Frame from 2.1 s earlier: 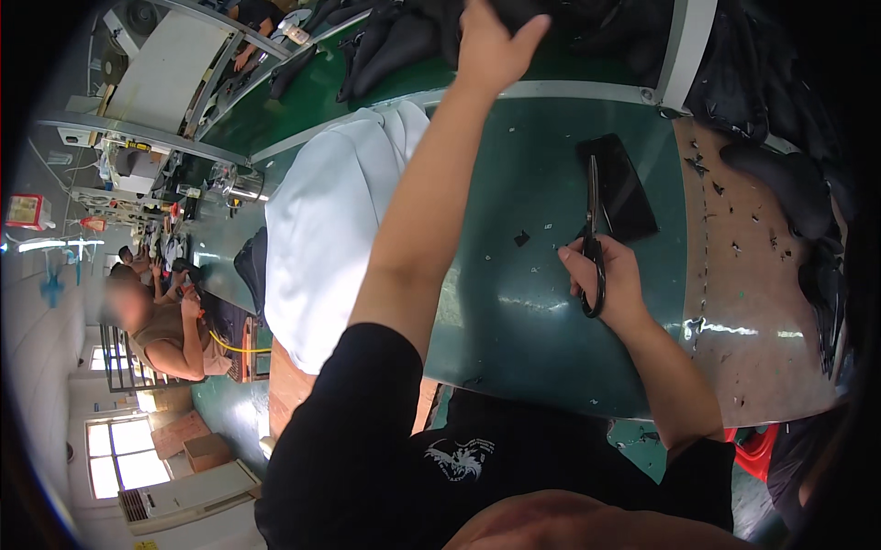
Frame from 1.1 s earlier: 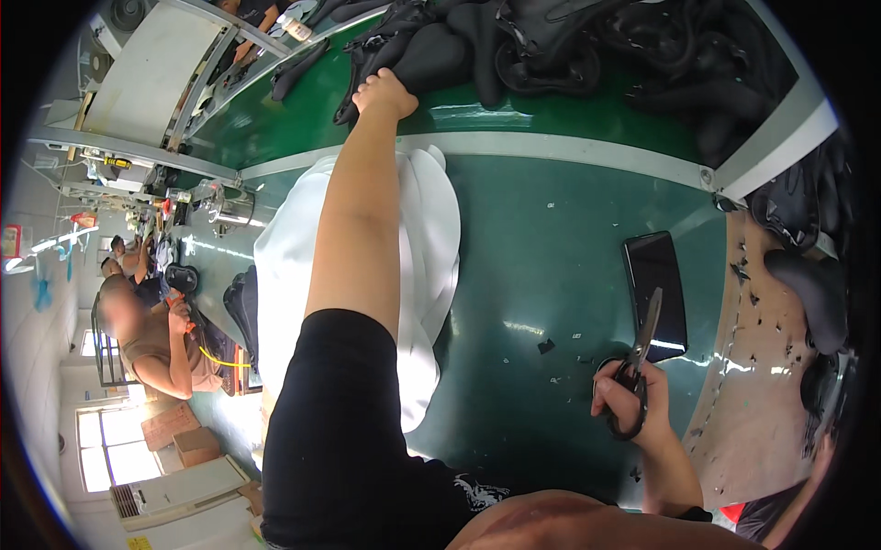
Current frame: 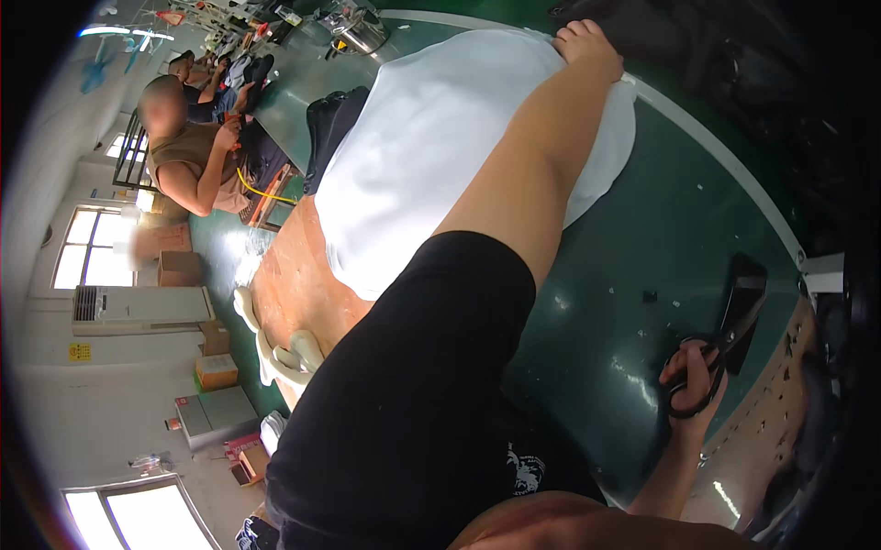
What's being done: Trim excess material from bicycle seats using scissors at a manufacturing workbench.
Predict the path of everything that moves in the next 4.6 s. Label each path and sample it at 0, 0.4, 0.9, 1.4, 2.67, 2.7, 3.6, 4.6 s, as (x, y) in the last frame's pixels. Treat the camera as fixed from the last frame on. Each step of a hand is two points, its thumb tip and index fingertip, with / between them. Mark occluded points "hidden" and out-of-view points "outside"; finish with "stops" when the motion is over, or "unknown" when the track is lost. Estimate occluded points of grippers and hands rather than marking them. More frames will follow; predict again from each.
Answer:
black-handled scissors: (719, 346) (725, 352) (685, 362) (695, 341) (670, 340) (670, 340) (674, 336) (662, 350)
black bicycle seat: (606, 19) (638, 14) (654, 145) (639, 207) (637, 186) (635, 185) (636, 190) (659, 197)
left hand: (615, 59)/(576, 23) (659, 54)/(635, 45) (661, 188)/(693, 182) (652, 276)/(676, 225) (651, 260)/(671, 246) (652, 257)/(671, 247) (649, 262)/(672, 241) (647, 233)/(663, 254)
right hand: (694, 347)/(684, 347) (702, 346)/(691, 345) (656, 356)/(668, 354) (697, 357)/(722, 348) (673, 357)/(688, 370) (672, 358)/(687, 370) (675, 353)/(695, 358) (663, 373)/(676, 382)

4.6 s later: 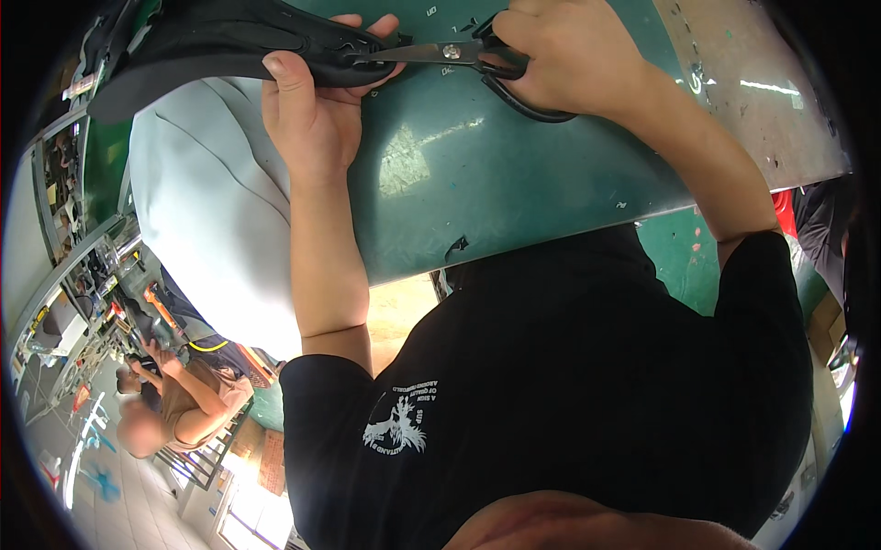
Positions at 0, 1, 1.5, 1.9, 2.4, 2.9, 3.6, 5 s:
black-handled scissors: (457, 54) (461, 44) (464, 34) (459, 42) (471, 2) (474, 22) (474, 32) outside
black bicycle seat: (227, 39) (207, 60) (201, 65) (200, 67) (213, 65) (178, 163) (318, 233) hidden
left hand: (256, 61)/(336, 22) (299, 61)/(332, 14) (266, 72)/(292, 17) (271, 71)/(306, 18) (266, 64)/(310, 8) (335, 70)/(261, 29) (439, 90)/(320, 40) outside
right hand: (496, 64)/(526, 49) (498, 52)/(518, 35) (513, 39)/(530, 23) (498, 45)/(516, 31) (493, 37)/(533, 33) (500, 50)/(529, 31) (507, 56)/(527, 31) (479, 12)/(499, 31)

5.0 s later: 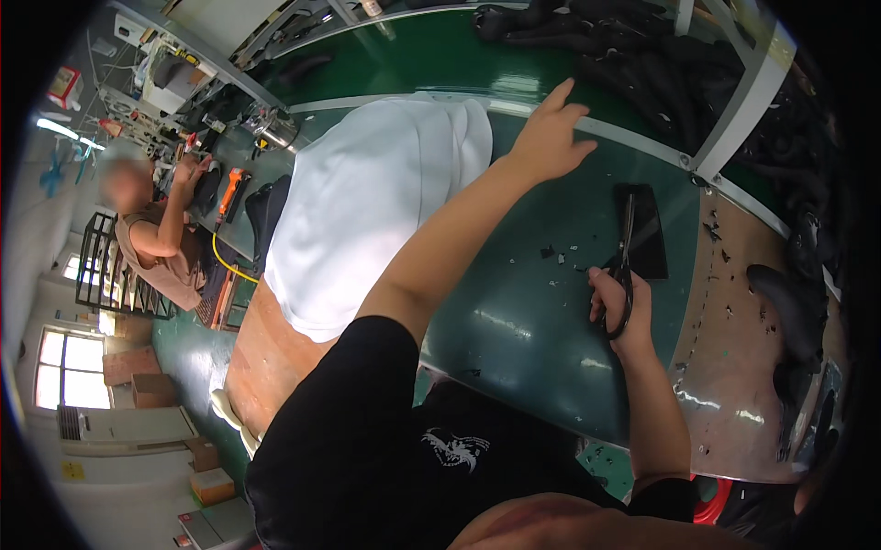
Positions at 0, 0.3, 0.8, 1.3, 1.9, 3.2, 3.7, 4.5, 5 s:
black-handled scissors: (622, 264) (628, 267) (631, 271) (632, 276) (641, 283) (637, 269) stops
left hand: (591, 148)/(587, 110) (550, 217)/(543, 194) (556, 223)/(551, 200) stops
right hand: (594, 270)/(594, 286) (597, 275)/(597, 290) (604, 277)/(603, 288) (602, 283)/(604, 293) (606, 284)/(609, 292) (613, 273)/(613, 283) (607, 271)/(608, 280) stops

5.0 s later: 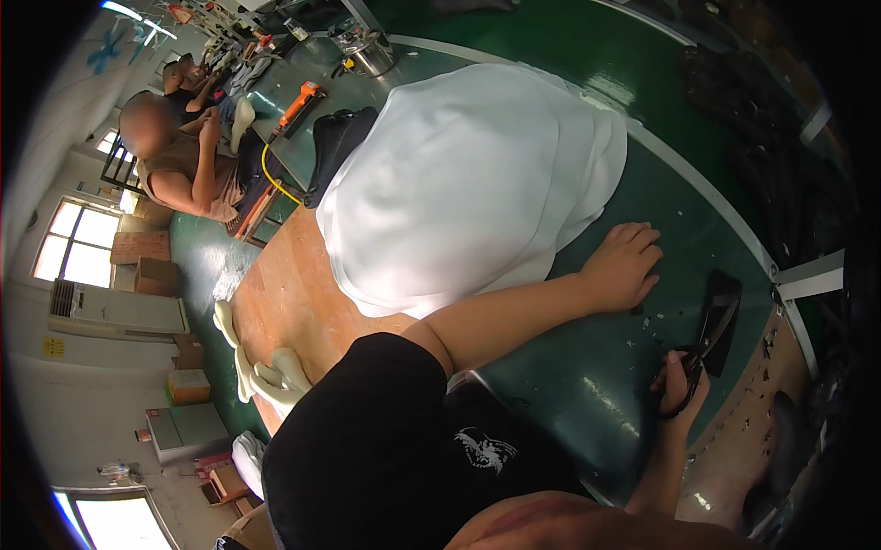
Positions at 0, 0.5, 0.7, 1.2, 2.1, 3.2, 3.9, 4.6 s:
black-handled scissors: (697, 357) (700, 358) (701, 359) (702, 351) (710, 344) (746, 501) (733, 305) (703, 307)
black bicycle seat: (475, 4) (475, 4) (475, 4) (475, 4) (475, 4) (475, 4) (475, 4) (537, 14)
right hand: (671, 351)/(667, 358) (675, 349)/(671, 357) (676, 350)/(672, 357) (682, 341)/(676, 350) (692, 334)/(688, 344) (754, 488)/(731, 486) (711, 295)/(703, 306) (668, 298)/(664, 303)

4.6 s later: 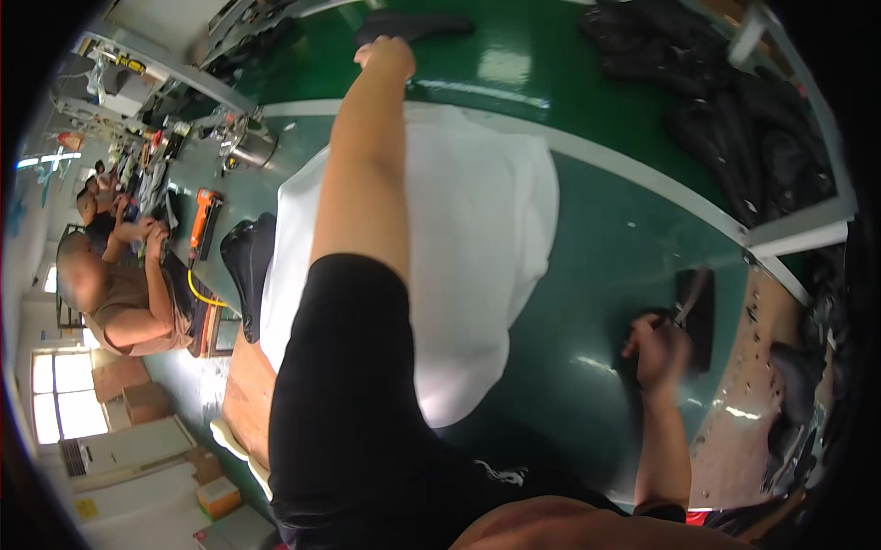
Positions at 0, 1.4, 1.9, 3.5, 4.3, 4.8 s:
black-handled scissors: (677, 319) (691, 322) (672, 399) (654, 402) (644, 403) (644, 394)
black bicycle seat: (407, 27) (563, 402) (553, 457) (555, 404) (559, 386) (554, 429)
left hand: (395, 60)/(390, 45) (604, 344)/(580, 250) (572, 418)/(607, 421) (610, 433)/(597, 336) (595, 398)/(602, 336) (618, 425)/(601, 347)
right hand: (639, 321)/(636, 326) (664, 321)/(648, 328) (645, 405)/(632, 403) (661, 405)/(681, 397) (651, 410)/(667, 418) (653, 406)/(671, 408)

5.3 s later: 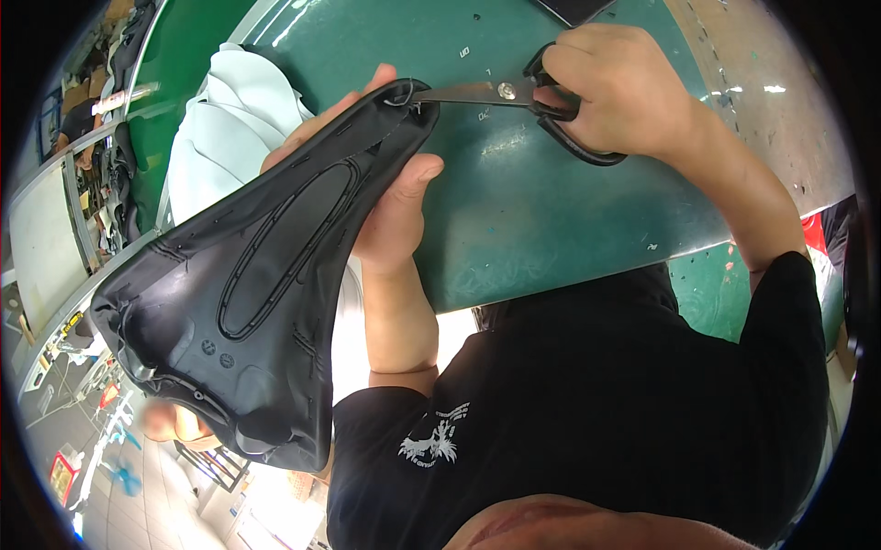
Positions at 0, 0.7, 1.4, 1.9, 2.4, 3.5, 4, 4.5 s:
black-handled scissors: (509, 92) (513, 87) (520, 65) (511, 91) (503, 99) (512, 94) (519, 156) (518, 179)
black bicycle seat: (273, 272) (300, 290) (275, 281) (327, 285) (298, 285) (478, 192) (413, 225) (320, 258)
left hand: (446, 166)/(323, 104) (461, 159)/(329, 105) (399, 150)/(267, 138) (468, 159)/(360, 91) (434, 165)/(268, 139) (424, 151)/(336, 92) (247, 241)/(312, 100) (256, 319)/(202, 197)
right hand: (555, 98)/(567, 77) (538, 107)/(556, 78) (534, 102)/(560, 76) (549, 94)/(556, 72) (534, 111)/(566, 98) (551, 103)/(563, 76) (561, 129)/(543, 100) (552, 152)/(522, 116)

